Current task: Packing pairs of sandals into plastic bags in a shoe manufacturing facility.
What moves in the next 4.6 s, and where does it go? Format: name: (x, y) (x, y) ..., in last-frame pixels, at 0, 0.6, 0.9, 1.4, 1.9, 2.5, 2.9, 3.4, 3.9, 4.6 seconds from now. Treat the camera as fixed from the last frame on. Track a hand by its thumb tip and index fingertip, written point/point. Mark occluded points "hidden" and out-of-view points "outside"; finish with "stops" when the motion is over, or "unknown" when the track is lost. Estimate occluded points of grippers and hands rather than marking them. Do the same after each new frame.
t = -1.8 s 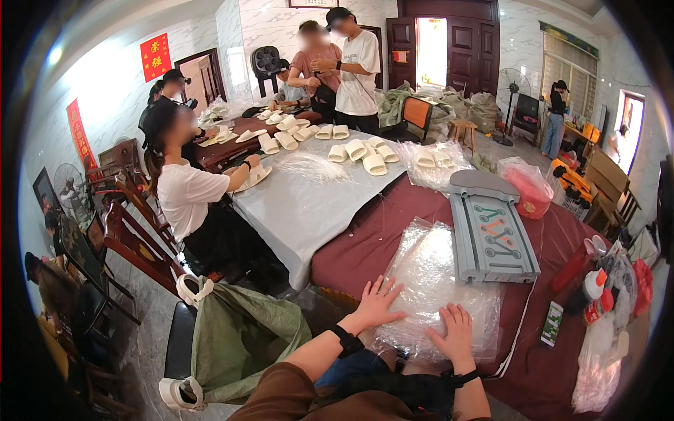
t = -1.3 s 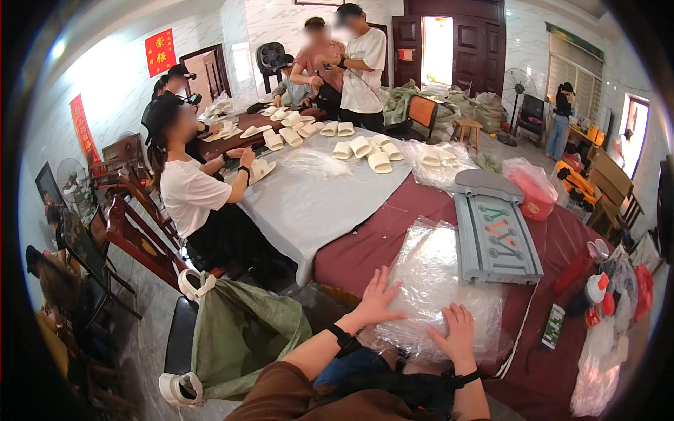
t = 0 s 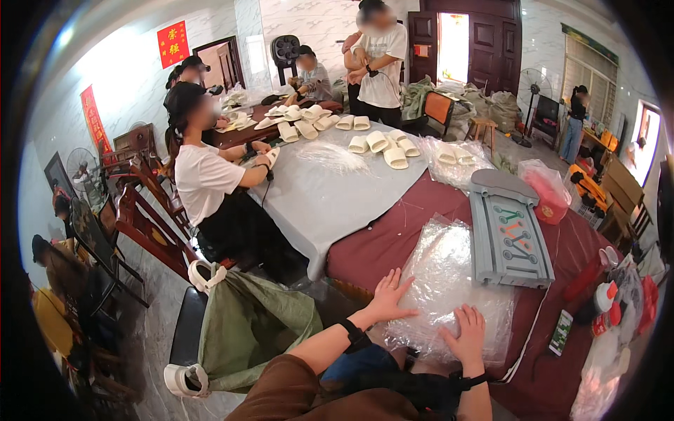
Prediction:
cream slide sandal: hidden hidden hidden hidden hidden (390, 241) (391, 235) (446, 198) (454, 316) (407, 335)
cream slide sandal: hidden hidden hidden hidden hidden (354, 223) (354, 222) (411, 237) (462, 278) (437, 299)
right hand: (442, 331)/(459, 312) (443, 332)/(459, 312) (443, 331)/(459, 312) (443, 331)/(459, 312) (443, 332)/(459, 313) (442, 331)/(459, 312) (441, 332)/(458, 313) (442, 330)/(459, 311) (442, 332)/(457, 310) (438, 318)/(441, 308)

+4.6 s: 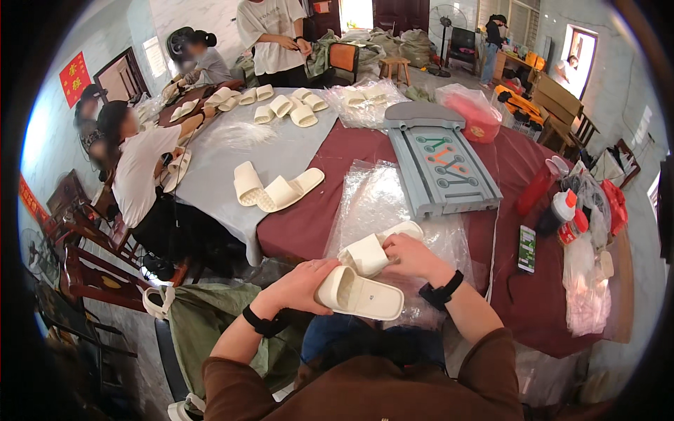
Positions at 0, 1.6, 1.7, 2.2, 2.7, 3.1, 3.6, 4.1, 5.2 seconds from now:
cream slide sandal: (359, 295) (414, 248) (423, 247) (472, 279) (441, 288) (419, 312) (404, 297) (379, 265) (346, 234)
cream slide sandal: (379, 247) hidden hidden hidden (462, 256) (448, 285) (434, 271) (417, 252) (378, 223)
clear plastic bag: (392, 229) (392, 229) (392, 229) (394, 244) (379, 241) (388, 242) (390, 244) (387, 245) (376, 251)
left hand: (331, 311)/(342, 263) (366, 272)/(360, 237) (369, 271)/(366, 237) (384, 279)/(391, 253) (366, 270)/(366, 251) (380, 261)/(376, 236) (394, 294)/(393, 247) (403, 293)/(422, 271) (358, 272)/(345, 241)
right hand: (387, 266)/(387, 255) (425, 238)/(426, 242) (434, 241)/(432, 244) (481, 275)/(474, 271) (459, 283)/(456, 276) (435, 299)/(445, 301) (415, 282)/(424, 283) (404, 271)/(409, 266) (405, 274)/(409, 250)

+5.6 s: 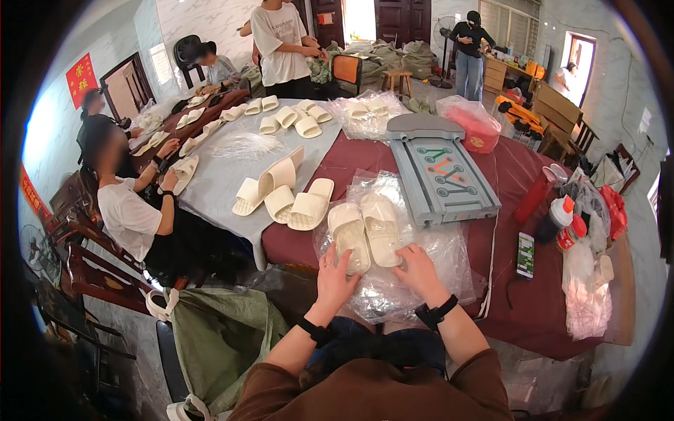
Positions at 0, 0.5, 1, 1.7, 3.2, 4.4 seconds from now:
cream slide sandal: (350, 237) (353, 234) (352, 239) (352, 239) (352, 239) (357, 249)
cream slide sandal: (382, 228) (387, 230) (387, 236) (387, 236) (387, 236) (394, 246)
clear plastic bag: (379, 250) (381, 251) (378, 263) (374, 264) (378, 264) (376, 259)
left hand: (356, 276)/(348, 250) (354, 275)/(351, 249) (316, 303)/(309, 276) (314, 296)/(306, 273) (328, 304)/(335, 286) (369, 283)/(367, 260)
right hand: (397, 270)/(399, 254) (405, 266)/(407, 254) (427, 279)/(429, 264) (429, 278)/(431, 261) (430, 285)/(426, 278) (396, 275)/(399, 258)

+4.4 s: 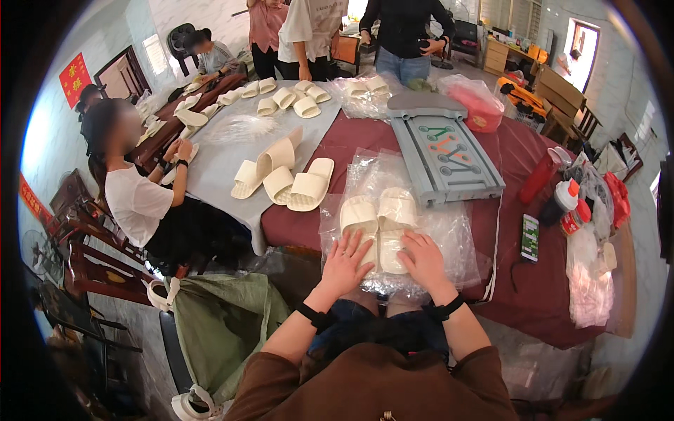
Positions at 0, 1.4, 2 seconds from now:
left hand: (372, 264)/(370, 240) (367, 265)/(365, 240) (335, 267)/(320, 255)

